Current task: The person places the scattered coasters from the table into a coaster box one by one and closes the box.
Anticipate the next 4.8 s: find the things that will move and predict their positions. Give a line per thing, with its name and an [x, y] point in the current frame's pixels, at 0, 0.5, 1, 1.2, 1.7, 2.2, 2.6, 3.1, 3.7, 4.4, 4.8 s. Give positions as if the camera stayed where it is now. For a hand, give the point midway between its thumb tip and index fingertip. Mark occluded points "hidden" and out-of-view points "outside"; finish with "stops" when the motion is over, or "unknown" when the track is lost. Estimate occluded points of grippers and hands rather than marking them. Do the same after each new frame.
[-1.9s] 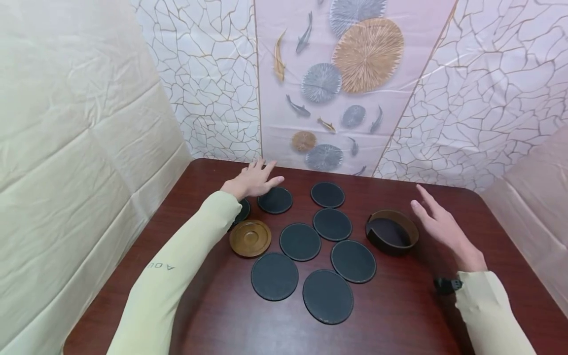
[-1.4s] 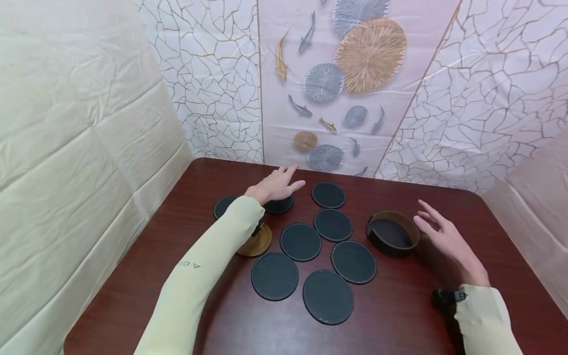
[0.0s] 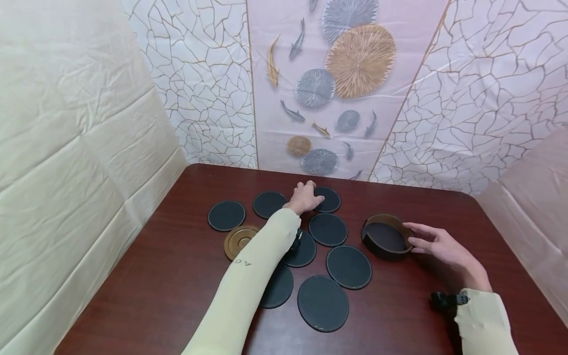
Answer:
round black coaster: [327, 200] [325, 200] [325, 200] [326, 200] [328, 197] [327, 195] [328, 195] [334, 201] [347, 209] [368, 219] [376, 222]
left hand: [324, 191] [317, 196] [319, 199] [319, 200] [319, 194] [319, 185] [320, 184] [324, 190] [335, 198] [355, 206] [364, 210]

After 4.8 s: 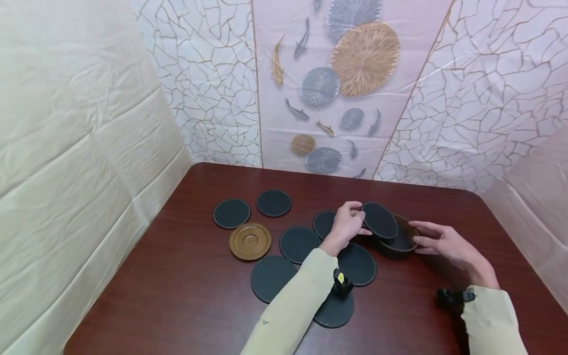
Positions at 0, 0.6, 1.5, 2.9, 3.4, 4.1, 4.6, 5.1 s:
round black coaster: [380, 220] [391, 229] [390, 235] stops
round black coaster: [326, 224] [326, 224] [326, 224] [333, 228] [333, 228] [337, 224] [340, 221] [343, 221]
left hand: [369, 208] [383, 218] [366, 215] [332, 213] [332, 216] [336, 211] [340, 205] [344, 203]

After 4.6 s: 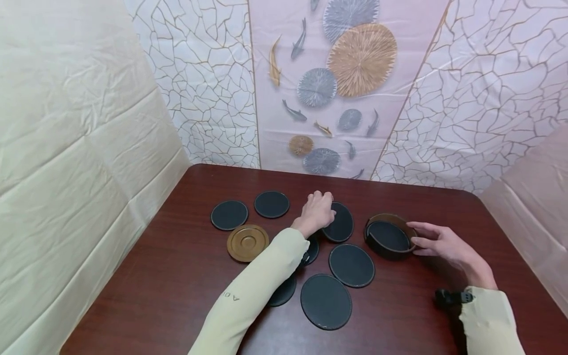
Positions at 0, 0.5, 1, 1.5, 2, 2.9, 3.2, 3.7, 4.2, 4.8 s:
round black coaster: [337, 223] [341, 223] [346, 213] [357, 211] [371, 214] [387, 226] [389, 230] [391, 233] stops
left hand: [338, 206] [342, 204] [346, 194] [352, 194] [361, 201] [376, 214] [379, 218] [380, 221] [376, 223] [369, 236]

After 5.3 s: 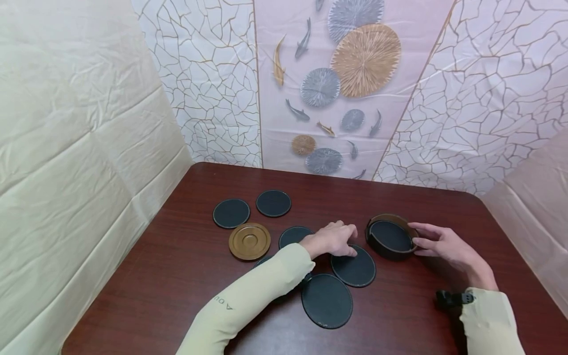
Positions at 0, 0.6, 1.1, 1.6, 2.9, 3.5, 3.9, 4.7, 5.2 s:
round black coaster: [353, 265] [354, 266] [354, 266] [355, 265] [359, 249] [363, 235] [364, 226] [380, 222] [389, 229]
left hand: [361, 245] [356, 253] [354, 252] [355, 247] [362, 227] [358, 215] [356, 209] [369, 210] [378, 216]

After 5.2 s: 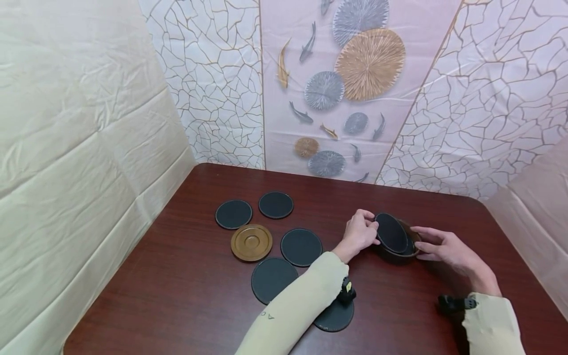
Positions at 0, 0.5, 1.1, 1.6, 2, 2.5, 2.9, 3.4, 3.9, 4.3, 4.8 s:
round black coaster: [335, 313] [335, 313] [335, 313] [335, 313] [335, 313] [335, 313] [335, 313] [328, 304] [324, 304] stops
left hand: [380, 219] [383, 225] [389, 232] [382, 253] [371, 266] [350, 272] [340, 279] [338, 289] [334, 289] [333, 288] [340, 278]

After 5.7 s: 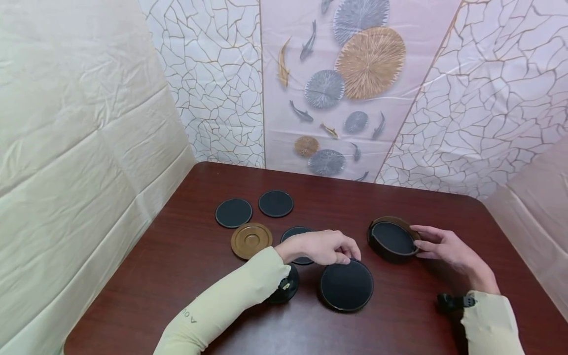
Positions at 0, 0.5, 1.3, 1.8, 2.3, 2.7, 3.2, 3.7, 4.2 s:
round black coaster: [347, 284] [360, 264] [366, 226] [371, 224] [376, 228] [386, 231] [392, 233] stops
left hand: [358, 260] [360, 238] [354, 213] [358, 213] [364, 218] [373, 219] [382, 223] [381, 227] [370, 231]

